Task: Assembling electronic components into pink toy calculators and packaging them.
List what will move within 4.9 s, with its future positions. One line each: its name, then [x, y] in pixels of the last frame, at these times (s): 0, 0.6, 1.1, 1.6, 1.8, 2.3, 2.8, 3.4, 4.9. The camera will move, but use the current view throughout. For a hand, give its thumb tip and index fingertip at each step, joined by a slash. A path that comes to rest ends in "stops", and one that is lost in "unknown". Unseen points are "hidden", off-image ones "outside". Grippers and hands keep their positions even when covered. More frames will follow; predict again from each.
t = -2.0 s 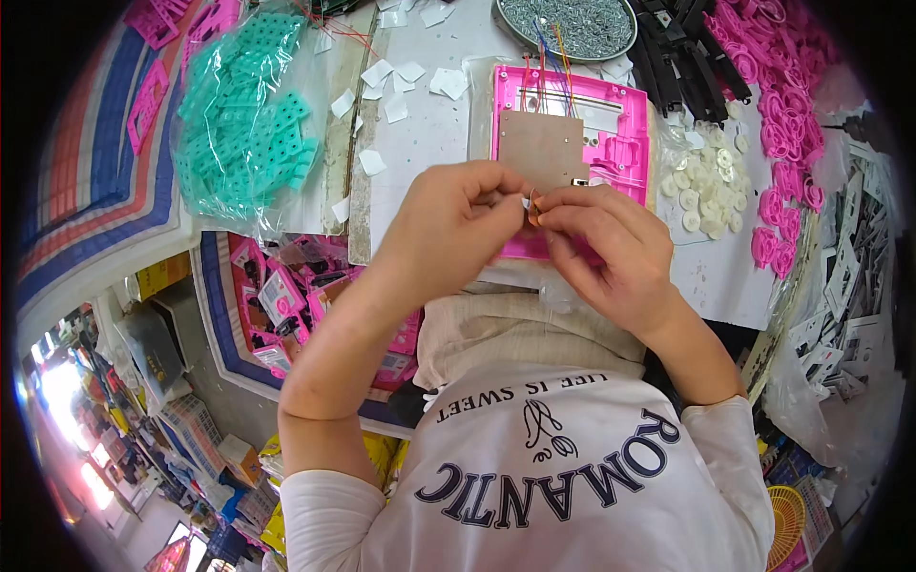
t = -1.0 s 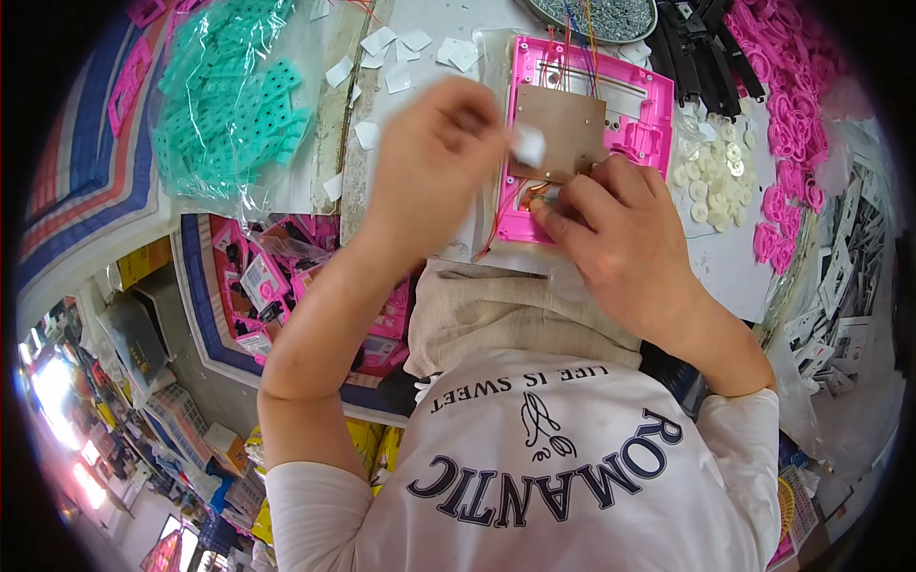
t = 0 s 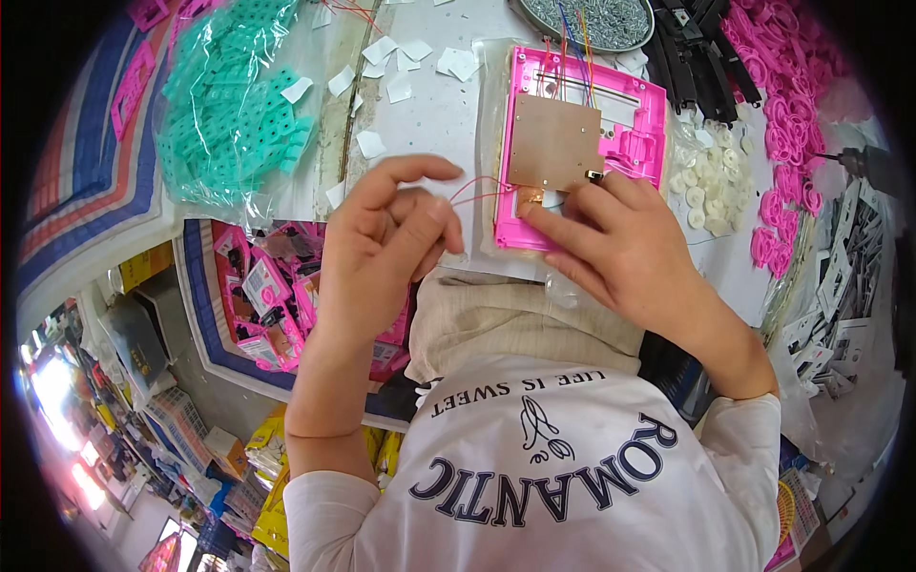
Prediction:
thin red and black wire pair: [467, 192] [609, 230] [600, 223] [592, 236] [598, 240] [613, 245] stops
colored wires with small switch: [574, 43] [574, 43] [574, 43] [574, 43] [574, 43] [574, 43] [578, 58] [595, 53] [583, 77]
left hand: [443, 212]/[461, 178] [583, 233]/[594, 214] [581, 242]/[589, 213] [557, 257]/[564, 251] [557, 257]/[567, 247] [567, 292]/[607, 255] [560, 155]/[563, 124] [575, 78]/[577, 60] [560, 85]/[561, 70]
right hand: [559, 260]/[537, 209] [616, 255]/[629, 210] [637, 256]/[636, 226] [626, 276]/[624, 254] [629, 266]/[628, 247] [635, 284]/[634, 257] [581, 94]/[594, 95] [609, 72]/[608, 43] [606, 98]/[608, 84]

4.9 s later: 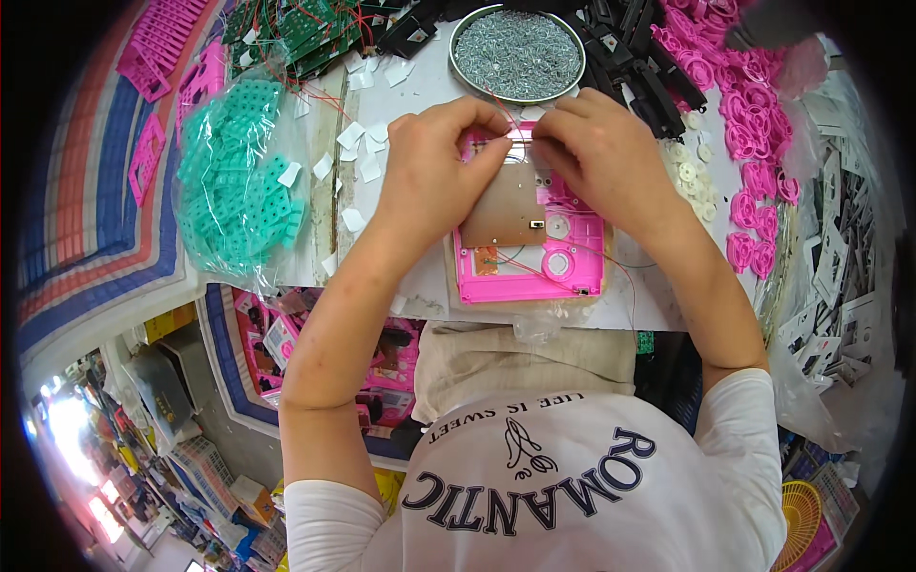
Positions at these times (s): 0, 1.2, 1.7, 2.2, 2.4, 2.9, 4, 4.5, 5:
colored wires with small switch: [517, 134] [518, 150] [539, 183] [541, 193] hidden hidden [546, 173] [552, 182] [506, 162]
left hand: [501, 145]/[501, 130] [515, 135]/[511, 121] [523, 170]/[528, 156] [530, 168]/[525, 162] [537, 178]/[538, 168] [540, 150]/[532, 139] [536, 151]/[530, 144] [527, 194]/[549, 175] [478, 184]/[485, 173]
right hand: [546, 147]/[545, 133] [557, 187]/[550, 168] [567, 233]/[560, 221] [562, 233]/[558, 217] [562, 231]/[560, 218] [580, 196]/[572, 178] [559, 182]/[561, 169] [574, 212]/[559, 189] [546, 206]/[537, 165]

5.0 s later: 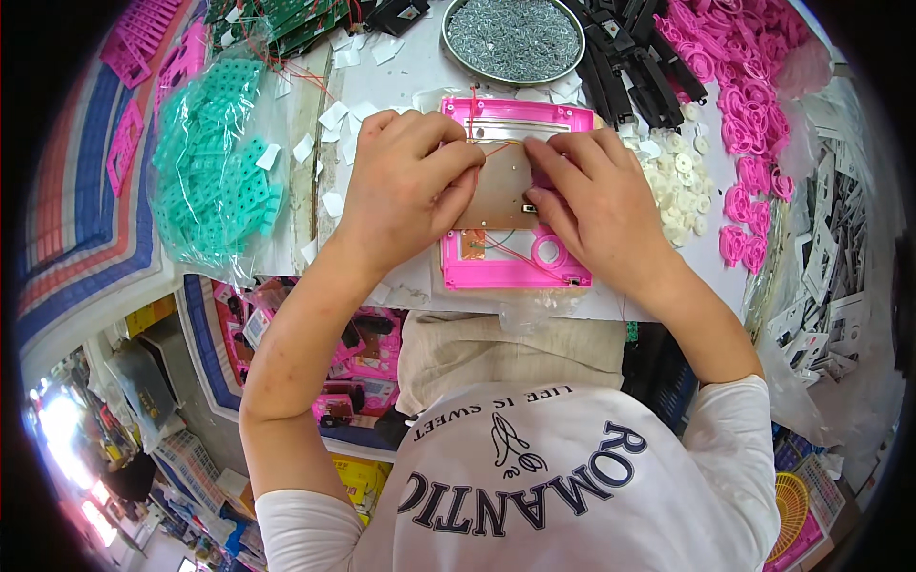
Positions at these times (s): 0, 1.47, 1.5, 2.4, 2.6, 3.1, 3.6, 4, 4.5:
colored wires with small switch: [498, 144] [473, 140] [473, 140] [509, 135] [521, 155] [494, 166] [485, 148] [477, 126] [489, 140]
bunch of pink plastic rings: hidden hidden hidden hidden hidden [719, 48] [712, 46] [580, 183] [728, 148]
left hand: [468, 168]/[476, 156] [446, 112]/[433, 112] [450, 99]/[434, 101] [493, 144]/[491, 139] [501, 159]/[506, 156] [477, 167]/[487, 157] [469, 156]/[468, 158] [465, 139]/[463, 134] [478, 154]/[474, 148]
right hand: [538, 192]/[530, 149] [574, 213]/[552, 178] [574, 212]/[551, 178] [541, 164]/[525, 124] [558, 165]/[536, 115] [611, 203]/[588, 139] [715, 55]/[715, 40] [603, 212]/[601, 186] [726, 163]/[735, 146]

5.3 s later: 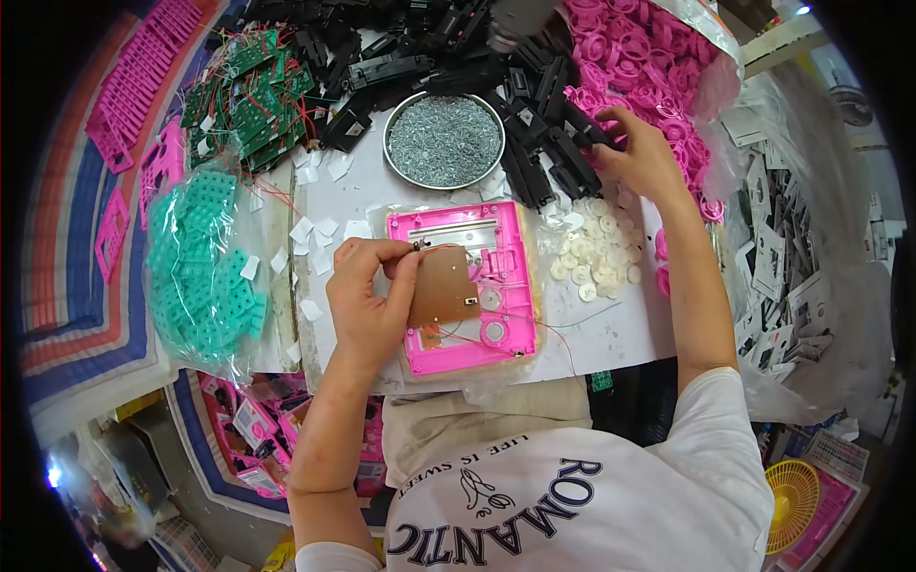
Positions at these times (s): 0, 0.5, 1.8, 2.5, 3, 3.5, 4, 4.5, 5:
colored wires with small switch: [421, 245] [415, 217] [464, 262] hidden hidden hidden hidden [464, 266] [466, 265]
long black plastic housing: [587, 132] [505, 290] [470, 281] [478, 286] [479, 285] [476, 287] [480, 291] [477, 280] [474, 289]
left hand: [411, 257]/[407, 254] [404, 234]/[403, 229] [436, 269]/[433, 260] [432, 278]/[431, 267] [434, 284]/[441, 270] [452, 262]/[440, 265] [450, 268]/[435, 265] [435, 286]/[430, 273] [430, 270]/[427, 261]
right hand: [599, 143]/[603, 110] [515, 277]/[477, 242] [512, 295]/[476, 252] [509, 298]/[469, 255] [505, 298]/[466, 268] [506, 292]/[469, 264] [504, 295]/[465, 264] [500, 294]/[467, 254] [500, 298]/[468, 261]

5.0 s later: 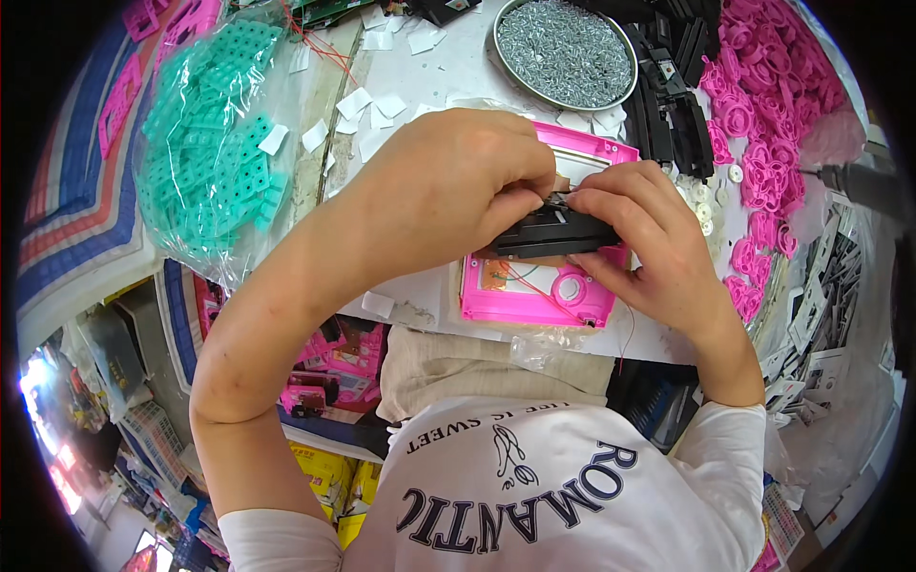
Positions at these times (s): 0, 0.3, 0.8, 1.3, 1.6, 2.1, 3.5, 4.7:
colored wires with small switch: [555, 202] hidden hidden hidden hidden hidden [510, 168] [510, 168]
long black plastic housing: [555, 232] [560, 234] [568, 235] [550, 228] [540, 233] [537, 234] [554, 216] [585, 214]
gray electric screwdriver: [867, 189] [867, 189] [867, 189] [867, 189] [867, 189] [867, 189] [832, 156] [808, 341]
left hand: [526, 196]/[527, 183] [524, 203]/[521, 188] [526, 229]/[529, 213] [539, 198]/[523, 194] [531, 198]/[518, 190] [535, 198]/[521, 192] [575, 46]/[553, 43] [557, 259]/[556, 230]

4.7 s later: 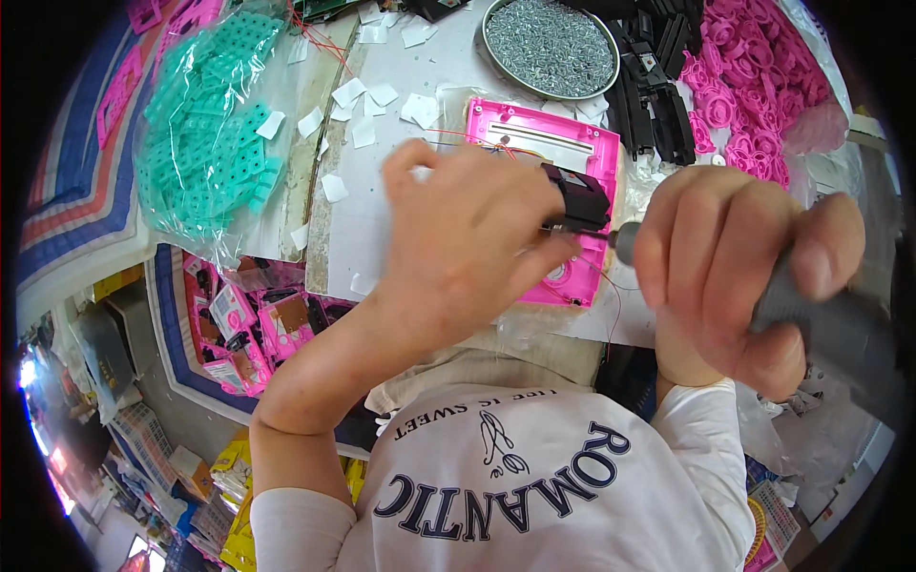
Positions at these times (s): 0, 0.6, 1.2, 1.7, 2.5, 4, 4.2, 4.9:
long black plastic housing: [570, 202] [551, 207] [550, 204] [559, 205] [537, 133] [560, 134] [560, 134] [570, 142]
gray electric screwdriver: [794, 300] [781, 254] [769, 255] [837, 123] [837, 123] [825, 216] [822, 206] [799, 116]
left hand: [542, 237]/[540, 205] [539, 241]/[528, 186] [538, 238]/[528, 194] [539, 234]/[524, 160] [521, 207]/[513, 137] [580, 201]/[579, 190] [575, 186]/[580, 165] [551, 163]/[557, 137]
right hand: [764, 386]/[827, 269] [698, 265]/[705, 127] [588, 263]/[615, 175] [579, 231]/[569, 151] [570, 161]/[570, 121] [823, 249]/[816, 76] [807, 204]/[801, 61] [707, 65]/[699, 11]

